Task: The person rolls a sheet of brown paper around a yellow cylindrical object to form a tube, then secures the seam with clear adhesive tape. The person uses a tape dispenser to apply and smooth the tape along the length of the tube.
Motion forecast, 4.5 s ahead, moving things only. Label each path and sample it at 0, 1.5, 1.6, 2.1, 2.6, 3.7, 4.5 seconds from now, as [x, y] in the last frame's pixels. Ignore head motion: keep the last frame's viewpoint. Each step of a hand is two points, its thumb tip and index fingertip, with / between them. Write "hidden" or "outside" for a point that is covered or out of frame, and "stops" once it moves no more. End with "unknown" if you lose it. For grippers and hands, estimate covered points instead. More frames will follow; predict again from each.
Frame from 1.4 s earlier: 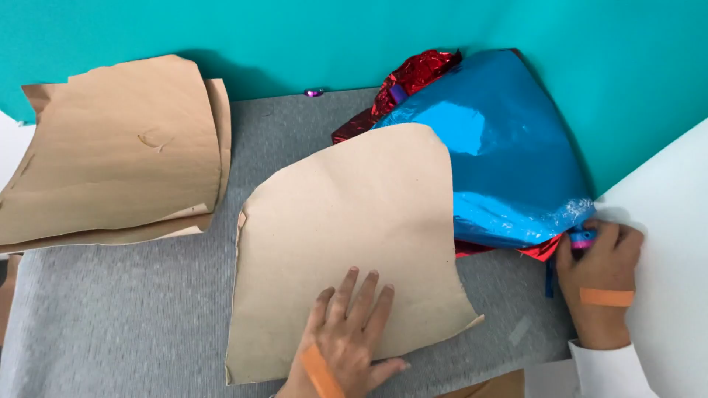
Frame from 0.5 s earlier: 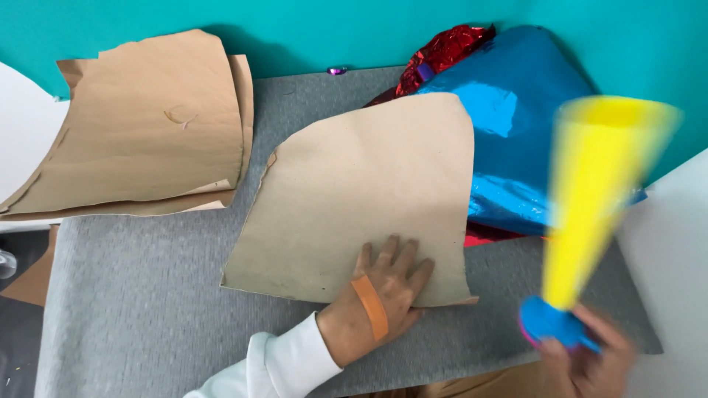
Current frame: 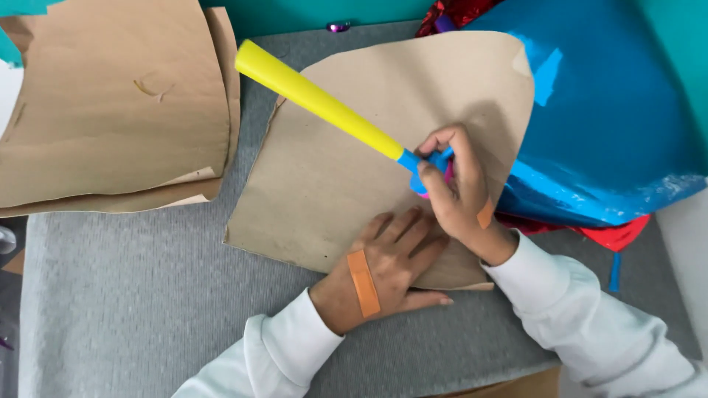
brown paper sheet: [376, 166] [390, 153] [389, 150] [384, 156] [378, 176] [363, 185] [356, 186]
yellow and blue toy horn: [337, 115] [429, 242] [429, 243] [362, 240] [370, 267] [347, 267] [333, 268]
pink spoked plastic cap: [447, 174] hidden hidden hidden [537, 243] stops
left hand: [454, 298]/[445, 242] [435, 255]/[407, 235] [435, 255]/[404, 235] [435, 247]/[454, 238] [443, 275]/[444, 259] [441, 262]/[430, 267] [435, 265]/[424, 266]
right hand: [426, 158]/[428, 146] [473, 263]/[474, 249] [463, 275]/[472, 251] [477, 257]/[467, 242] [462, 271]/[466, 263] [459, 256]/[464, 263] [452, 269]/[458, 255]

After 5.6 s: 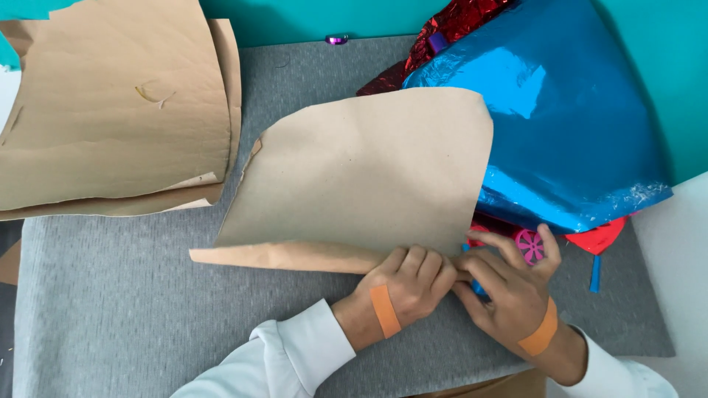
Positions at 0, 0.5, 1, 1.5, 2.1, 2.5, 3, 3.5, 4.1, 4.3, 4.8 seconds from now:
brown paper sheet: [360, 186] [355, 194] [360, 192] [359, 190] [357, 198] [358, 196] [362, 205] [359, 207] [359, 216] [361, 218] [357, 228]
yellow and blue toy horn: [478, 287] hidden hidden hidden [475, 273] [477, 268] hidden hidden hidden hidden [476, 331]
left hand: [449, 266]/[436, 270] [432, 262]/[421, 278] [437, 265]/[429, 271] [439, 269]/[424, 276] [437, 266]/[423, 273] [446, 266]/[433, 266] [441, 274]/[423, 279] [434, 273]/[415, 287] [430, 272]/[414, 287] [433, 273]/[412, 290] [444, 289]/[420, 297]
right hand: [454, 272]/[460, 276] [446, 279]/[452, 271] [450, 285]/[451, 274] [444, 278]/[456, 276] [443, 281]/[450, 276] [444, 273]/[457, 271] [446, 284]/[455, 282] [440, 277]/[456, 296] [444, 297]/[447, 295] [444, 292]/[459, 305] [445, 304]/[452, 304]

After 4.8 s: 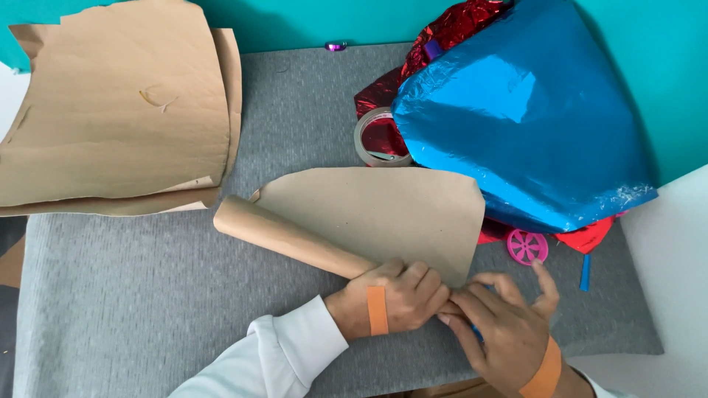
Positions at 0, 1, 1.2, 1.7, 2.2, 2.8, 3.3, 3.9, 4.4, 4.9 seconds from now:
brown paper sheet: [360, 230] [360, 228] [355, 233] [342, 124] [338, 68] [342, 73] [279, 71] [344, 79] [370, 85] [357, 89]
yellow and blue toy horn: [477, 332] [477, 286] [471, 324] [515, 266] [445, 235] [380, 206] [392, 203] [399, 208] [389, 227] [391, 225]
left hand: [445, 290]/[421, 298] [440, 278]/[422, 286] [432, 273]/[414, 288] [470, 244]/[461, 230] [404, 140]/[377, 127] [357, 148]/[347, 139] [374, 162]/[353, 140] [375, 142]/[381, 125] [389, 155]/[385, 138] [391, 158]/[383, 155]
right hand: [446, 305]/[453, 305] [447, 302]/[452, 284] [436, 305]/[455, 283] [491, 242]/[505, 215] [403, 162]/[407, 141] [384, 173]/[394, 146] [365, 196]/[381, 173] [385, 176]/[388, 165] [400, 185]/[400, 193] [384, 197]/[395, 200]

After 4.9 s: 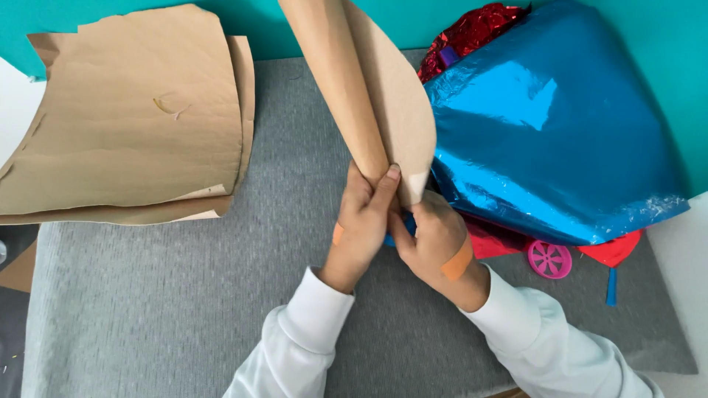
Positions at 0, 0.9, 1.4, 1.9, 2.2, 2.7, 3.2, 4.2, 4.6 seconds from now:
brown paper sheet: [363, 99] [355, 107] [327, 111] [344, 109] [332, 110] [328, 109] [295, 106] [299, 113] [270, 113]
yellow and blue toy horn: [396, 234] [389, 248] [395, 277] [392, 269] [393, 280] [384, 266] [390, 241] [373, 270] [364, 249]
left hand: [396, 167]/[388, 164] [397, 171]/[386, 172] [385, 167]/[396, 167] [380, 167]/[393, 169] [359, 166]/[376, 171] [373, 160]/[375, 178] [368, 154]/[358, 181] [348, 150]/[347, 178] [320, 136]/[324, 165]
right hand: [389, 205]/[400, 209] [385, 210]/[386, 205] [384, 217]/[362, 237] [374, 216]/[361, 224] [374, 216]/[360, 238] [369, 218]/[364, 231] [351, 251]/[368, 212] [372, 234]/[362, 233] [363, 256]/[355, 199]

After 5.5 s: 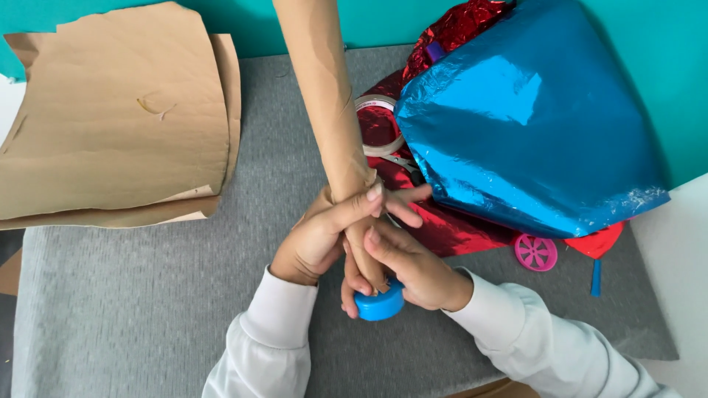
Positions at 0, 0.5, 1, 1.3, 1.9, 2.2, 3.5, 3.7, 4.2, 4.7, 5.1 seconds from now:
brown paper sheet: [334, 122] [257, 118] [311, 112] [330, 115] [368, 99] [353, 105] [378, 121] [379, 124] [350, 120] [350, 121] [342, 121]
yellow and blue toy horn: [379, 303] [372, 251] [391, 269] [390, 266] [401, 240] [392, 254] [391, 296] [392, 305] [360, 292] [354, 294] [378, 289]
left hand: [389, 180]/[378, 199] [322, 137]/[329, 177] [347, 142]/[377, 186] [383, 159]/[384, 179] [389, 172]/[360, 144] [381, 168]/[376, 149] [391, 163]/[397, 167] [390, 167]/[401, 170] [346, 146]/[384, 144] [347, 142]/[382, 166] [353, 146]/[369, 159]
right hand: [363, 234]/[335, 255] [380, 229]/[376, 202] [364, 209]/[360, 195] [363, 208]/[356, 201] [387, 187]/[399, 186] [372, 200]/[390, 197] [398, 178]/[401, 183] [402, 179]/[400, 188] [403, 175]/[396, 161] [397, 187]/[397, 167] [404, 180]/[404, 166]

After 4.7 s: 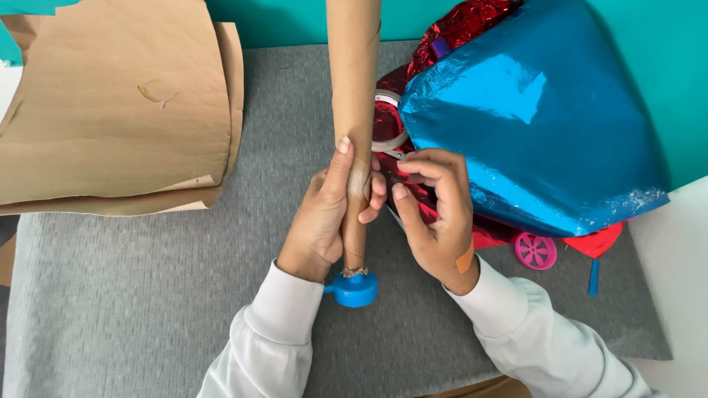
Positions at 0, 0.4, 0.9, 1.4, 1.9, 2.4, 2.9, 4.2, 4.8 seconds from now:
brown paper sheet: [353, 116] [344, 115] [340, 114] [392, 98] [349, 114] [359, 115] [361, 114] [317, 111] [283, 103]
yellow and blue toy horn: [354, 290] [377, 286] [375, 271] [354, 246] [383, 278] [398, 283] [406, 272] [388, 265] [367, 225]
left hand: [350, 137]/[384, 162] [355, 141]/[370, 155] [353, 139]/[361, 141] [393, 174]/[395, 152] [358, 138]/[384, 148] [372, 142]/[397, 151] [395, 159]/[396, 167] [345, 141]/[366, 149] [342, 138]/[335, 158]
right hand: [400, 183]/[400, 163] [406, 177]/[406, 162] [355, 238]/[352, 216] [352, 231]/[354, 213] [380, 191]/[360, 180] [375, 190]/[362, 189] [379, 181]/[373, 179] [374, 214]/[359, 242] [345, 244]/[356, 204]

